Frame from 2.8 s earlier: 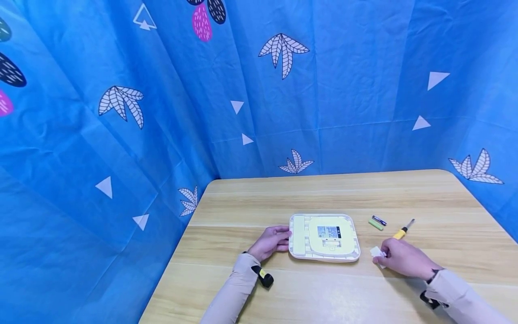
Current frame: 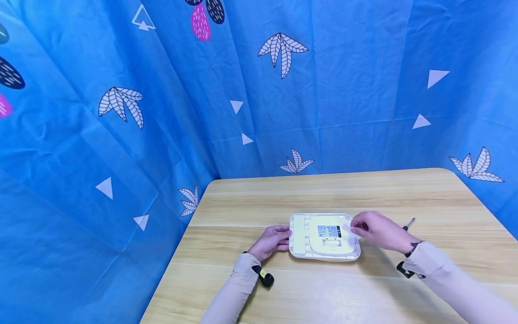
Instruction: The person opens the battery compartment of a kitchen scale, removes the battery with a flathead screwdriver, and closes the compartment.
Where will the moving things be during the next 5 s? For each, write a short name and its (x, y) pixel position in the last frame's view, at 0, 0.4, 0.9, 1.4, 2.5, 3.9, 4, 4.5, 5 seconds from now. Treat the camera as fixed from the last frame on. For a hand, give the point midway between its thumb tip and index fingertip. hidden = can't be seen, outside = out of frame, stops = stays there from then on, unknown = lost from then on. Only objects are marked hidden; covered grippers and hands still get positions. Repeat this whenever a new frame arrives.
small white battery cover: (350, 230) (343, 235) (337, 235) (332, 240) (328, 243) (331, 244) (331, 244) (331, 244) hidden
right hand: (348, 232) (341, 234) (335, 237) (330, 241) (331, 247) (340, 234) (344, 231) (353, 234) (353, 234)

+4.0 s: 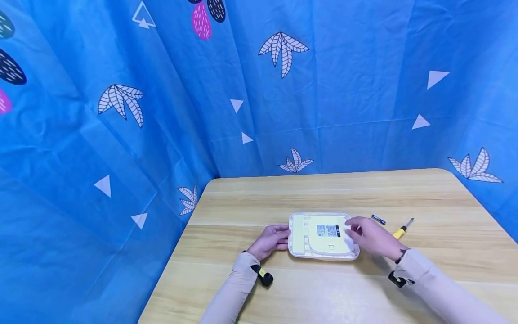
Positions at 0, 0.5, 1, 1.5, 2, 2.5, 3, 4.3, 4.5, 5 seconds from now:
white and yellow kitchen scale: (324, 236) (324, 236) (323, 236) (323, 236) (324, 234) (324, 222) (323, 216) (324, 226) (322, 228) (322, 231)
left hand: (289, 232) (289, 231) (289, 232) (289, 232) (290, 231) (289, 219) (288, 214) (290, 225) stops
right hand: (343, 230) (352, 233) (352, 234) (352, 235) (354, 232) (354, 223) (354, 218) (357, 227) (354, 231) (352, 236)

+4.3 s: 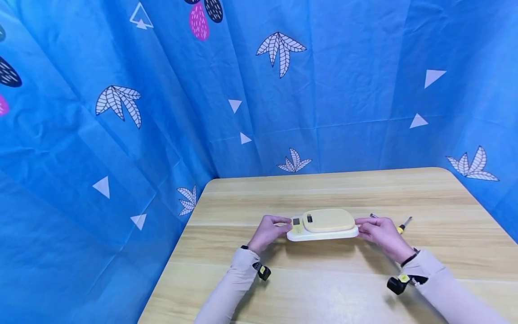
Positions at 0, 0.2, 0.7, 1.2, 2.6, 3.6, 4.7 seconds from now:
white and yellow kitchen scale: (323, 225) (321, 227) (320, 231) (320, 233) (320, 234) (319, 235) (329, 241)
left hand: (289, 225) (287, 225) (288, 228) (288, 229) (292, 218) (290, 238) (303, 263)
right hand: (355, 226) (353, 230) (351, 235) (349, 238) (345, 242) (345, 225) (336, 213)

